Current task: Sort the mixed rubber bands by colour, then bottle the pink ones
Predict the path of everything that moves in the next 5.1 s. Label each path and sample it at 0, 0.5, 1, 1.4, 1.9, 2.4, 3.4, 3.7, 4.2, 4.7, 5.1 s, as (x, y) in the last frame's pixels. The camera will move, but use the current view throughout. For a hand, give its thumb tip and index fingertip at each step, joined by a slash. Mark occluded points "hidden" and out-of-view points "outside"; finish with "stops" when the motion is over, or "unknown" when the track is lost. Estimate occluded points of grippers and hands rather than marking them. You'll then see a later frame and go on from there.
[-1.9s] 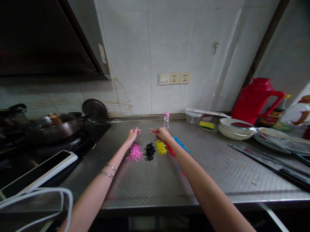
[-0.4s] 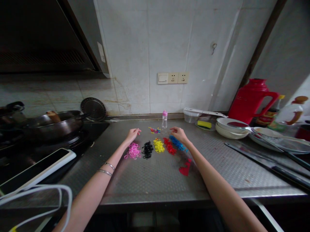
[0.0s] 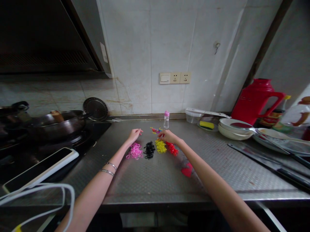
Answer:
yellow rubber band: hidden hidden hidden hidden hidden hidden (155, 133) (158, 139) hidden hidden hidden
left hand: (141, 130)/(143, 132) (142, 130)/(144, 133) (142, 130)/(144, 133) (142, 131)/(144, 134) (149, 134)/(148, 135) (153, 133)/(153, 134) (154, 134)/(156, 135) (158, 138)/(159, 139) (147, 134)/(148, 135) (142, 132)/(144, 133) (139, 134)/(142, 132)
right hand: (161, 138)/(158, 137) (160, 139)/(157, 138) (164, 136)/(160, 134) (174, 137)/(170, 133) (180, 134)/(178, 132) (180, 135)/(177, 133) stops

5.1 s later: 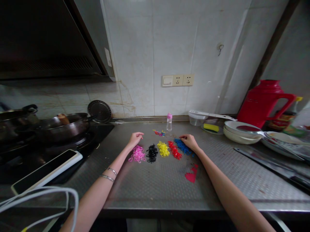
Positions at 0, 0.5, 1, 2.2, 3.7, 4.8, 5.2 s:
black rubber band: hidden hidden hidden (150, 133) (153, 137) (148, 141) hidden
red rubber band: hidden hidden hidden hidden (152, 137) (141, 134) (155, 141)
left hand: (142, 136)/(145, 134) (142, 135)/(145, 134) (142, 136)/(145, 135) (148, 136)/(150, 134) (153, 137)/(153, 138) (142, 131)/(142, 132) (156, 142)/(156, 142)
right hand: (182, 139)/(180, 138) (166, 135)/(162, 134) (162, 135)/(160, 135) (153, 134)/(152, 129) (154, 137)/(152, 134) (149, 143)/(147, 141) (175, 130)/(174, 129)

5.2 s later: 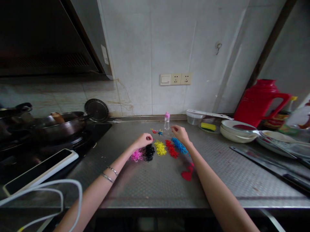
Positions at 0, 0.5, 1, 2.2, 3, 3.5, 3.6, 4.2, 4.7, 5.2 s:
red rubber band: (153, 140) (168, 141) hidden hidden hidden hidden hidden hidden hidden hidden
left hand: (153, 141)/(153, 141) (167, 141)/(169, 141) (156, 134)/(157, 135) (159, 134)/(160, 136) (158, 141)/(159, 141) (160, 144)/(161, 144) (160, 144)/(161, 143) (142, 129)/(142, 131) stops
right hand: (173, 129)/(171, 128) (178, 132)/(177, 131) (178, 134)/(176, 134) (177, 135)/(175, 136) (177, 136)/(175, 135) (177, 136)/(175, 135) (177, 136)/(175, 135) (175, 134)/(173, 133) (160, 134)/(160, 133) (161, 132)/(161, 132)

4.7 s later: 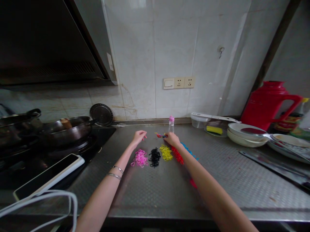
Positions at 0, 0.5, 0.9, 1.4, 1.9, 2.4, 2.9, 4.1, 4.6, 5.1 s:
black rubber band: hidden (165, 135) (155, 149) hidden hidden hidden hidden hidden hidden hidden
black rubber band: hidden hidden hidden hidden hidden hidden hidden (158, 139) (155, 148) hidden
left hand: (147, 133)/(147, 134) (147, 133)/(148, 134) (147, 134)/(148, 135) (154, 137)/(154, 138) (162, 136)/(164, 136) (161, 136)/(162, 137) (160, 137)/(160, 137) (158, 140)/(158, 141) (154, 149)/(155, 148) (152, 142)/(152, 143)
right hand: (165, 138)/(165, 137) (166, 136)/(166, 136) (157, 148)/(155, 148) (172, 137)/(173, 139) (178, 135)/(180, 139) (179, 136)/(180, 140) (179, 137)/(180, 141) (178, 138)/(180, 142) (178, 139)/(179, 142) (170, 138)/(170, 138)

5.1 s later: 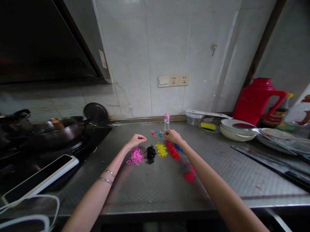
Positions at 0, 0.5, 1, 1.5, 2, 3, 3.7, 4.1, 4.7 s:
blue rubber band: hidden (161, 134) (167, 131) (176, 136) hidden hidden hidden hidden hidden
left hand: (148, 140)/(148, 141) (147, 139)/(147, 140) (146, 141)/(147, 140) (144, 140)/(146, 139) (150, 138)/(151, 138) (155, 137)/(156, 137) (151, 132)/(151, 132) (155, 137)/(156, 137) (157, 140)/(157, 141)
right hand: (166, 136)/(165, 136) (162, 136)/(160, 135) (170, 134)/(167, 132) (179, 138)/(176, 137) (182, 139)/(178, 137) (179, 140)/(177, 139) (177, 138)/(174, 136) (160, 140)/(159, 135) (160, 139)/(158, 138)

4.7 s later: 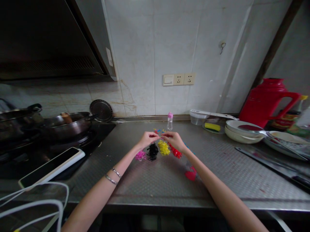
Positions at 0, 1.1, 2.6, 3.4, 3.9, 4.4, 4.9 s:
pink rubber band: (160, 137) (134, 144) hidden hidden hidden hidden hidden
left hand: (160, 138)/(160, 138) (132, 141)/(133, 143) (155, 135)/(158, 134) (160, 137)/(160, 137) (154, 133)/(154, 134) (146, 130)/(147, 130) (144, 130)/(145, 131)
right hand: (163, 137)/(161, 136) (167, 139)/(165, 139) (174, 135)/(171, 134) (174, 136)/(171, 134) (174, 136)/(171, 135) (168, 134)/(166, 132) (163, 134)/(162, 131)

